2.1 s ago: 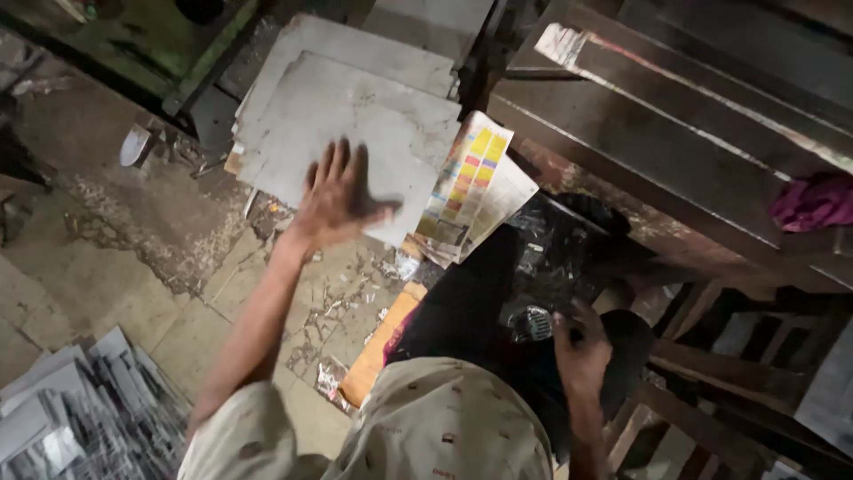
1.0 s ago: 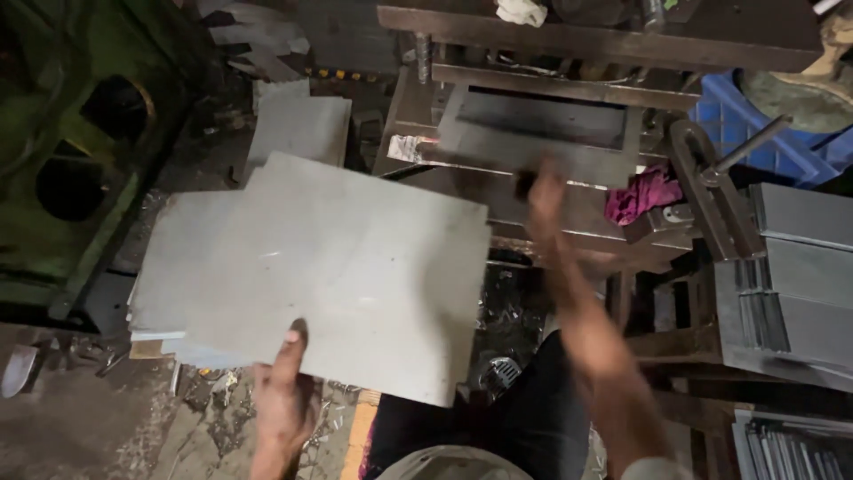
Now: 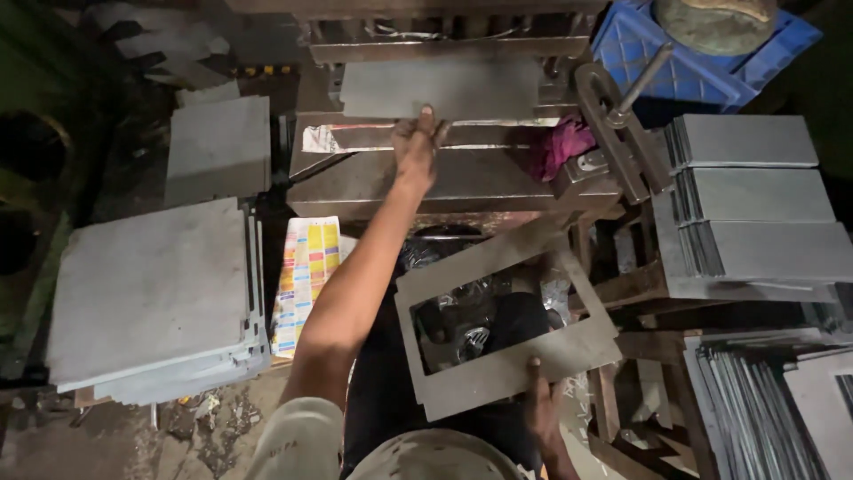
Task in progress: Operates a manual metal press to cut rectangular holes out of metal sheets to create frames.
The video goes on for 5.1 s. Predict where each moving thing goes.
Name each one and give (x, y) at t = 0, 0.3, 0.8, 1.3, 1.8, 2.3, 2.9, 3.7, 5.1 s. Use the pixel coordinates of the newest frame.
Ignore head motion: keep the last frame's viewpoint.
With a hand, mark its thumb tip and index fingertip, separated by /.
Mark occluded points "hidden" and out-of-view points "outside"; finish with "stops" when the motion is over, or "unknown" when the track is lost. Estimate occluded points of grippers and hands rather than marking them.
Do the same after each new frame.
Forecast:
grey metal sheet: (504, 317) (501, 334) (527, 339) (726, 367) outside outside hidden hidden (798, 355)
grey metal sheet: (440, 88) (449, 82) (450, 77) (450, 77) (450, 77) (450, 77) (450, 77) (450, 77) (493, 233)
grey metal sheet: (149, 291) (149, 291) (149, 291) (149, 291) (149, 291) (149, 291) (149, 291) (149, 278) (376, 198)
left hand: (426, 107)/(426, 121) (437, 89)/(436, 106) (463, 145)/(471, 149) (404, 299)/(409, 296) (416, 309)/(420, 302) (415, 312)/(421, 305) (399, 328)/(399, 309) (218, 279)/(149, 266) (337, 242)/(345, 237)
right hand: (530, 380)/(539, 360) (532, 373)/(539, 366) (557, 393)/(541, 394) (713, 454)/(735, 450) outside (791, 418)/outside (662, 342)/(702, 332) (443, 285)/(457, 264) (508, 279)/(512, 268)

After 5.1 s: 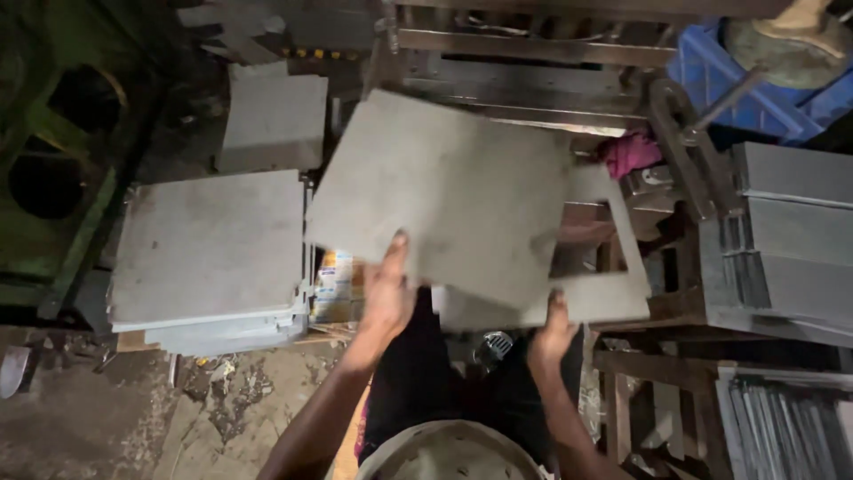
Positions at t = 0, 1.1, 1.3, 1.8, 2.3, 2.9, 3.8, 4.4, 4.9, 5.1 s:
grey metal sheet: (566, 260) (541, 328) (559, 350) (826, 451) outside outside hidden hidden hidden hidden
grey metal sheet: (440, 200) (523, 63) stops
grey metal sheet: (207, 247) (207, 247) (207, 247) hidden hidden hidden (188, 219) (212, 264) (103, 253) (262, 267)
left hand: (401, 241)/(405, 234) (522, 78)/(526, 91) (538, 138)/(539, 143) (450, 299)/(458, 296) (469, 309)/(475, 303) (477, 314)/(481, 309) (211, 210)/(154, 186) (275, 342)/(212, 269) (114, 297)/(119, 290) (225, 336)/(230, 318)
right hand: (557, 301)/(561, 289) (551, 391)/(560, 372) (573, 396)/(550, 401) outside/(733, 471) outside outside (521, 316)/(543, 297) (496, 321)/(509, 302) (495, 251)/(496, 238) (534, 154)/(518, 164)

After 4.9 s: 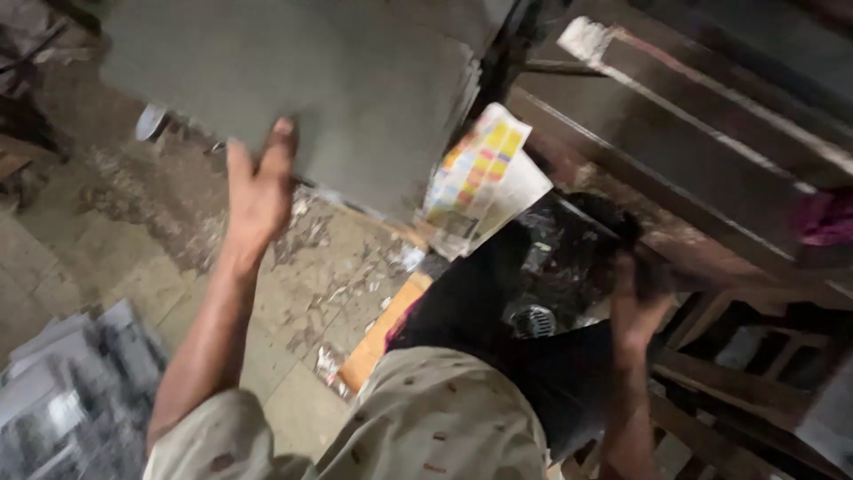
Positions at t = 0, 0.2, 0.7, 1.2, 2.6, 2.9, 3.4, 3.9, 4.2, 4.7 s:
grey metal sheet: (786, 47) (786, 47) (771, 97) (661, 324) (627, 397) (650, 441) outside outside outside outside
grey metal sheet: (287, 93) (400, 168) (482, 223) (626, 178) (788, 79) stops
left hand: (282, 136)/(284, 133) (349, 214)/(354, 201) (429, 254)/(435, 250) (556, 211)/(563, 208) (730, 180)/(735, 188) (547, 272)/(566, 265) (537, 289)/(542, 285) (534, 292)/(541, 289) (533, 295)/(536, 291) (516, 295)/(525, 281)
right hand: (625, 260)/(632, 247) (732, 177)/(699, 180) (776, 114)/(736, 119) (648, 363)/(648, 350) (601, 449)/(621, 453) outside/(599, 471) outside outside outside (727, 439)/outside

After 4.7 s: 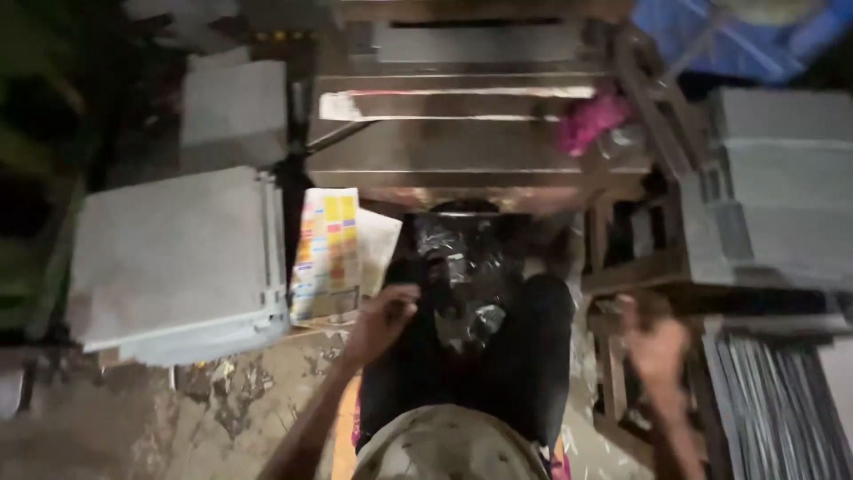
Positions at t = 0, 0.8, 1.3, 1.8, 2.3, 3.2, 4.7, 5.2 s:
grey metal sheet: (477, 43) (464, 52) (485, 71) (490, 187) (541, 302) (536, 315) outside outside
grey metal sheet: (167, 256) (173, 282) (195, 271) (118, 247) (383, 174) (457, 49) (447, 24) (447, 24)
left hand: (412, 308)/(412, 292) (226, 277)/(170, 253) (258, 355)/(182, 274) (125, 311)/(93, 269) (335, 214)/(339, 202) (443, 55)/(441, 76) (436, 287)/(438, 280) (426, 293)/(431, 289)
right hand: (626, 308)/(647, 339) (482, 38)/(461, 71) (509, 116)/(492, 111) (506, 231)/(513, 227) (559, 341)/(558, 340) (549, 354)/(532, 374) outside (831, 412)/outside

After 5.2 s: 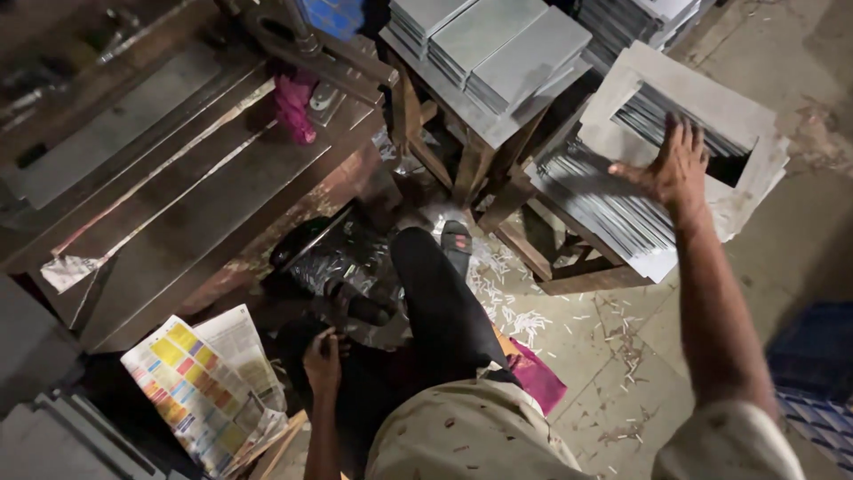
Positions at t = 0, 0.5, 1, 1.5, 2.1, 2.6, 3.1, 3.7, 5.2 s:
grey metal sheet: (682, 136) hidden hidden hidden hidden hidden (555, 140) stops
grey metal sheet: (113, 127) (113, 127) (113, 127) (113, 127) (155, 110) (216, 161) (379, 253) (372, 284) (698, 85)
grey metal sheet: outside outside outside outside outside (128, 389) (147, 185) (122, 128) (106, 105)
left hand: (333, 335)/(334, 327) (333, 357)/(328, 346) outside outside outside outside/(110, 474) (153, 233)/(172, 236) (143, 155)/(157, 160) (316, 316)/(321, 308)
right hand: (615, 169)/(676, 113) (574, 182)/(611, 151) (347, 274)/(344, 247) (288, 284)/(280, 272) (165, 84)/(167, 132) (281, 223)/(286, 187) (426, 265)/(431, 255) (413, 285)/(415, 276) (730, 159)/(699, 164)

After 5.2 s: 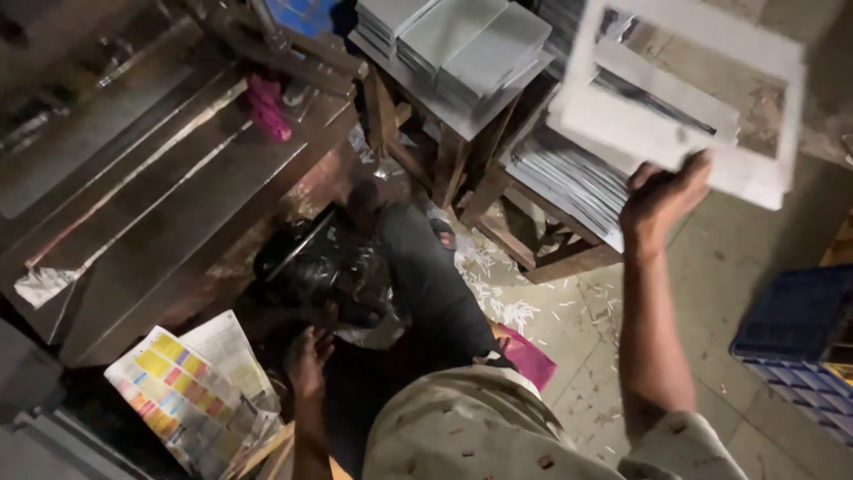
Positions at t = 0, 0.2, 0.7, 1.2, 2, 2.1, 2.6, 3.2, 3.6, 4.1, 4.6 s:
grey metal sheet: (680, 87) (692, 82) (650, 117) hidden hidden hidden hidden hidden (535, 129) stops
grey metal sheet: (87, 140) (87, 140) (87, 140) (87, 140) (87, 140) (87, 140) (87, 140) (174, 167) (351, 255) (363, 271) (365, 283)
grey metal sheet: outside outside outside outside outside outside outside outside (107, 254) (70, 147) (55, 135)
left hand: (308, 336)/(313, 326) (311, 342)/(312, 332) (317, 343)/(317, 336) (228, 403)/(205, 386) outside outside outside outside (156, 321)/(183, 320) (109, 175)/(115, 174) (78, 151)/(98, 163)
right hand: (713, 156)/(682, 162) (691, 136)/(660, 153) (591, 156)/(641, 106) (425, 195)/(426, 166) (311, 315)/(304, 291) (301, 315)/(292, 294) (153, 134)/(165, 175) (260, 214)/(250, 188) (399, 257)/(395, 252) (409, 271)/(409, 265) (411, 288)/(414, 282)

